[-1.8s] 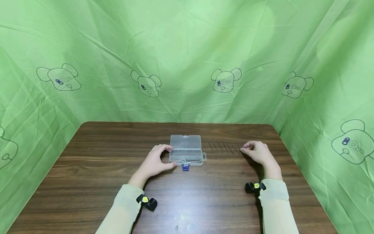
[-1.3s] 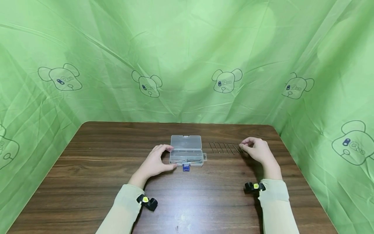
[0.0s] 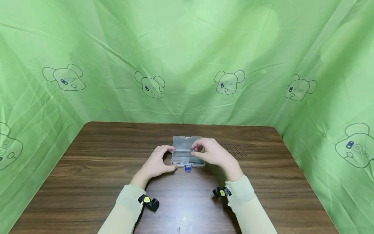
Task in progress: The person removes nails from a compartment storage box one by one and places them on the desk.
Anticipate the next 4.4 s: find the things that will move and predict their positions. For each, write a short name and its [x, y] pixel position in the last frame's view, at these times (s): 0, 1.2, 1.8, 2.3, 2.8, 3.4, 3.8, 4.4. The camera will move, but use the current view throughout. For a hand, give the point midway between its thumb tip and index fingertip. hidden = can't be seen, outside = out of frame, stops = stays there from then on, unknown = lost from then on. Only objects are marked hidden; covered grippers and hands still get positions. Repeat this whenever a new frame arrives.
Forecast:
right hand: [191, 153] [179, 162] [178, 164] [178, 164] [178, 164] [178, 165] [178, 164] [179, 157]

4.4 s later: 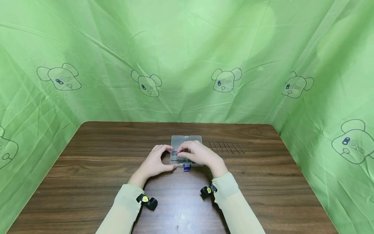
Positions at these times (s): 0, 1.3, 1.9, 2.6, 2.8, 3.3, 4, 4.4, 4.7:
thin metal nail: [177, 154] [215, 140] [245, 140] [247, 144] [246, 146] stops
right hand: [176, 156] [215, 142] [245, 141] [248, 146] stops

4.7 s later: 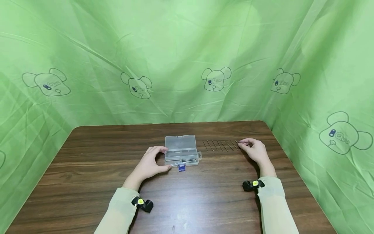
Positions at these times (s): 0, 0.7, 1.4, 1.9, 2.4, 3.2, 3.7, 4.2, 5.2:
right hand: [240, 144] [235, 139] [193, 148] [171, 157] [169, 164] [169, 164] [168, 165] [168, 165] [173, 150]

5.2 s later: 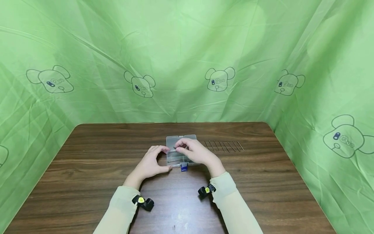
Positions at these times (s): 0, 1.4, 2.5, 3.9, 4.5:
thin metal nail: [175, 149] [214, 157] [214, 161] stops
right hand: [175, 150] [213, 158] [212, 161] [190, 149] [173, 154]

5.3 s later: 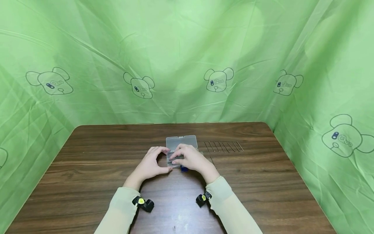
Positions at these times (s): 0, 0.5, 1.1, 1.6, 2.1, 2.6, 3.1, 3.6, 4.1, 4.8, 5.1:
thin metal nail: hidden hidden hidden hidden [171, 155] [175, 151] [190, 145] [208, 146] [219, 151] [220, 159] [219, 161]
right hand: [169, 162] [170, 163] [170, 165] [170, 164] [171, 156] [175, 152] [190, 147] [207, 148] [219, 151] [218, 157] [218, 158]

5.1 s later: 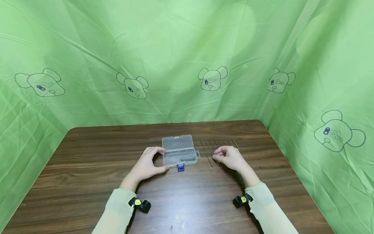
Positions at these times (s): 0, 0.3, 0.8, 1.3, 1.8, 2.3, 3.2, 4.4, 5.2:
right hand: [214, 157] [213, 157] [214, 158] [214, 158] [212, 155] [194, 152] [171, 159] [166, 165] [167, 165]

